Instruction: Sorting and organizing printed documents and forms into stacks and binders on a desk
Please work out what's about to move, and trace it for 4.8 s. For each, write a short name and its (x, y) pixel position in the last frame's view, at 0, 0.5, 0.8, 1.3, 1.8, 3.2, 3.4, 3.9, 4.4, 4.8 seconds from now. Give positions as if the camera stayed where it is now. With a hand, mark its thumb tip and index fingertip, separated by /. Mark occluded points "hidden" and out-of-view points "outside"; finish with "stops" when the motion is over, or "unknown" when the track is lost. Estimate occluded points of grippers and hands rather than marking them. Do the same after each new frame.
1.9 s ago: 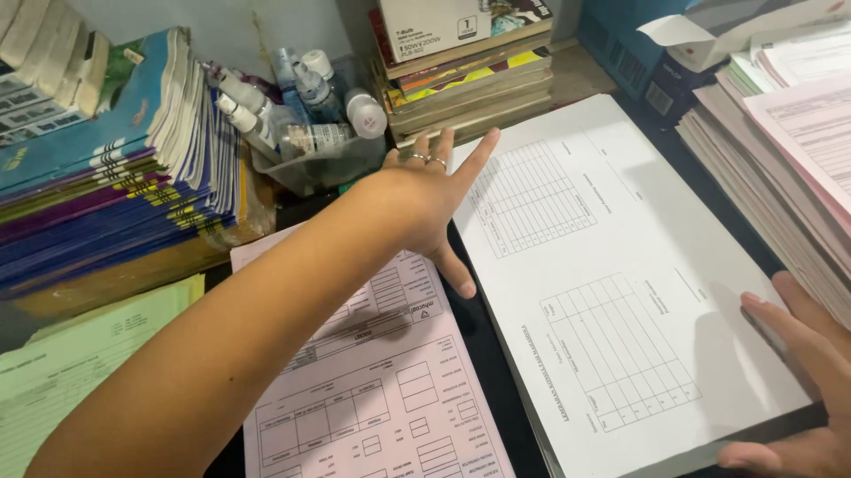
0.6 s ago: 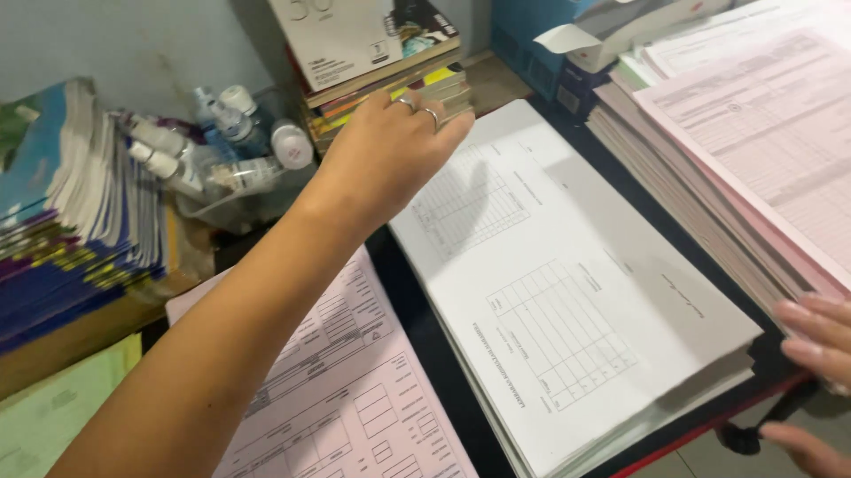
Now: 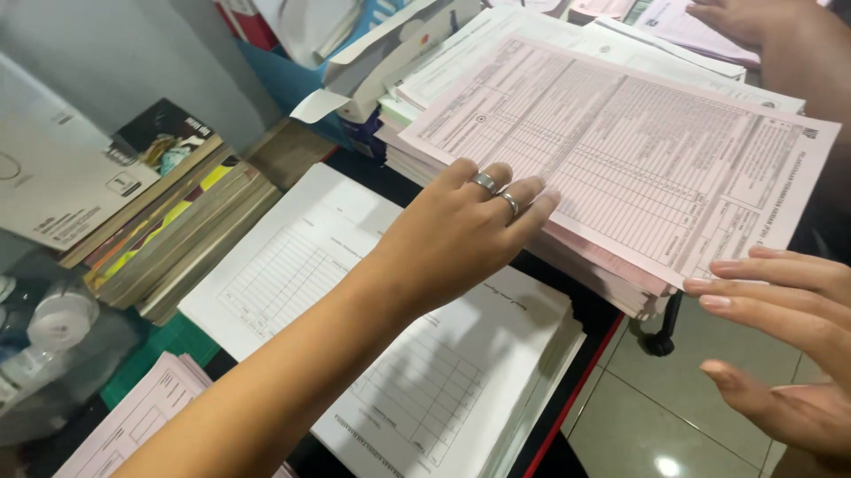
pink checklist form sheet: (620, 154) (621, 191) (515, 351) outside outside outside outside outside outside outside
left hand: (503, 213)/(546, 193) (522, 175)/(524, 204) (377, 254)/(380, 294) outside outside outside outside outside outside outside
right hand: (700, 363)/(709, 305) (750, 368)/(763, 297) unknown

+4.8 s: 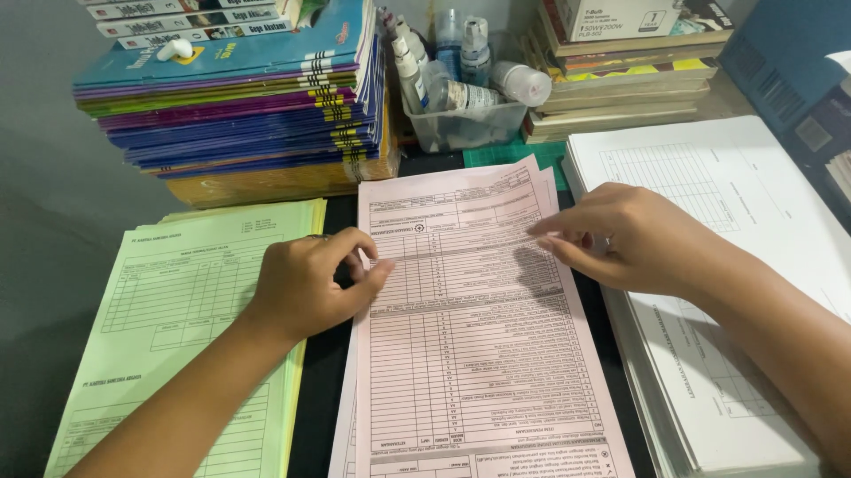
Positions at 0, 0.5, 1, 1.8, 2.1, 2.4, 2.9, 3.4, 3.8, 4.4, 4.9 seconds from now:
pink checklist form sheet: (475, 316) (472, 316) (478, 308) (488, 293) (473, 304) (473, 308) (477, 303) stops
left hand: (388, 269)/(370, 268) (380, 265)/(384, 236) (388, 275)/(402, 234) (400, 253)/(381, 199) (387, 260)/(365, 201) (388, 266)/(365, 205) (383, 278)/(413, 238) (391, 262)/(368, 223) (399, 271)/(369, 210) (396, 265)/(385, 215) (402, 265)/(387, 213)
right hand: (546, 253)/(531, 235) (553, 246)/(529, 221) (552, 239)/(523, 219) (566, 232)/(551, 197) (556, 236)/(542, 201) (556, 230)/(539, 199) (554, 244)/(518, 200) (552, 251)/(535, 195) (551, 262)/(544, 207) (558, 456)/(538, 409) (569, 416)/(563, 415)

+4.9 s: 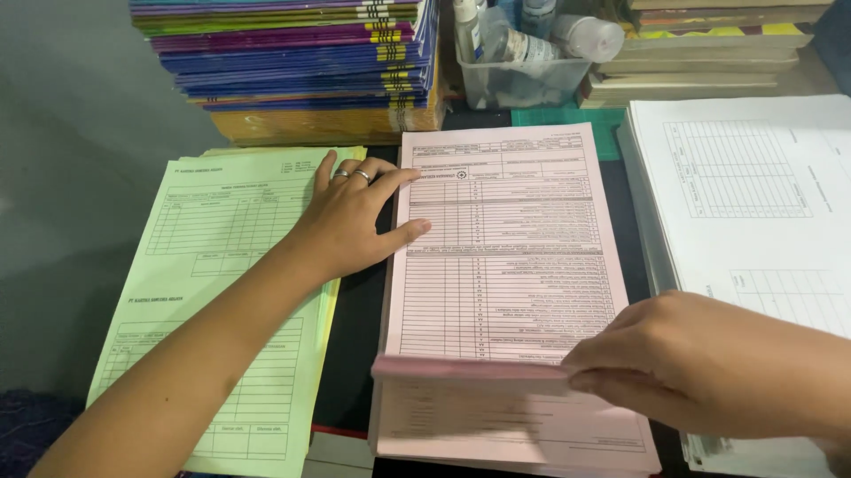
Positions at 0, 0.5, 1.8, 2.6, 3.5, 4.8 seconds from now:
left hand: (427, 228)/(417, 174) (434, 229)/(424, 175) (423, 228)/(415, 176) (417, 231)/(409, 181) (418, 250)/(411, 197) (420, 257)/(411, 202)
right hand: (579, 389)/(572, 388) (596, 382)/(664, 366) (626, 266)/(618, 226) (599, 270)/(572, 245) (600, 289)/(574, 263) (607, 301)/(583, 271)

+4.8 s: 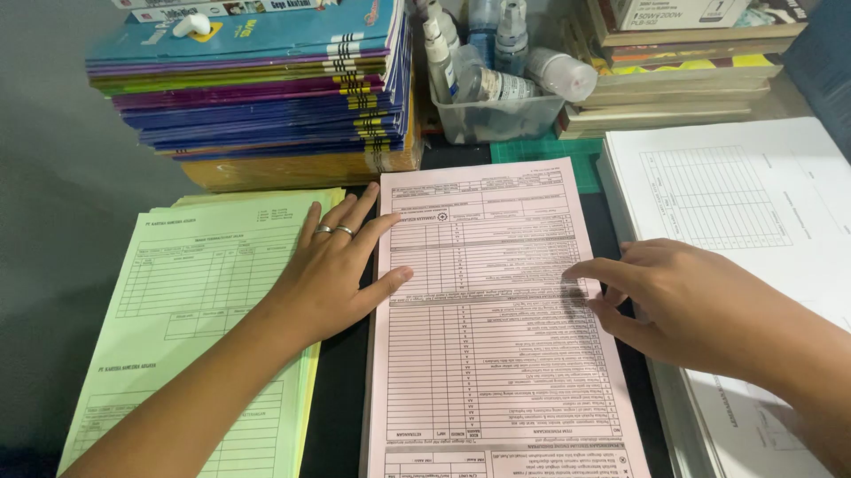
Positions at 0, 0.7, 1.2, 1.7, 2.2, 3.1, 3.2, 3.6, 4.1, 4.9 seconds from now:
left hand: (408, 275)/(396, 219) (412, 257)/(398, 202) (410, 252)/(394, 206) (407, 246)/(394, 200) (406, 233)/(393, 190) outside/(441, 321) outside/(440, 346) (413, 454)/(428, 333) (847, 319)/outside outside
right hand: (595, 309)/(570, 280) (597, 293)/(575, 262) (585, 287)/(566, 256) (582, 285)/(564, 254) (580, 271)/(564, 244) (639, 363)/(617, 291) (653, 417)/(621, 315) outside/(643, 367) outside outside

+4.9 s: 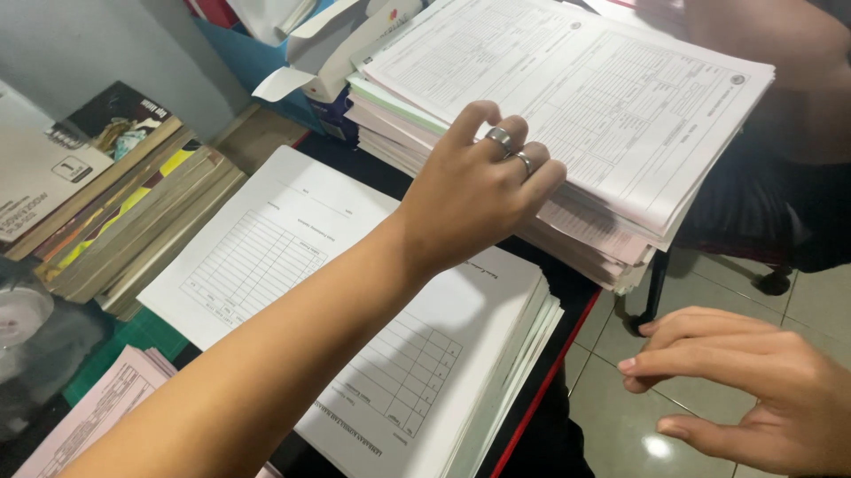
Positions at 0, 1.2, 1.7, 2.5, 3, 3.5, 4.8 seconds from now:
white form sheet with round logos: (572, 100) (555, 140) outside outside outside outside outside
left hand: (537, 151)/(529, 176) (513, 152)/(501, 178) outside outside outside outside outside
right hand: (659, 426)/(622, 369) (701, 220)/(689, 187) outside (144, 465)/(142, 423) (153, 468)/(141, 429) (148, 468)/(149, 439) outside/(140, 461)

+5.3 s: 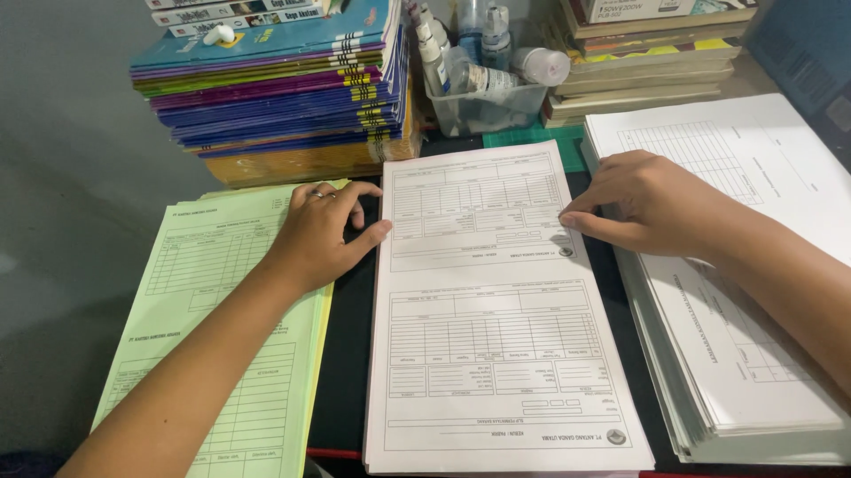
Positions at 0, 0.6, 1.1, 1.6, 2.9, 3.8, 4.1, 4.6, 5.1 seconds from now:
left hand: (388, 227)/(381, 200) (393, 237)/(383, 198) (382, 222)/(380, 184) stops

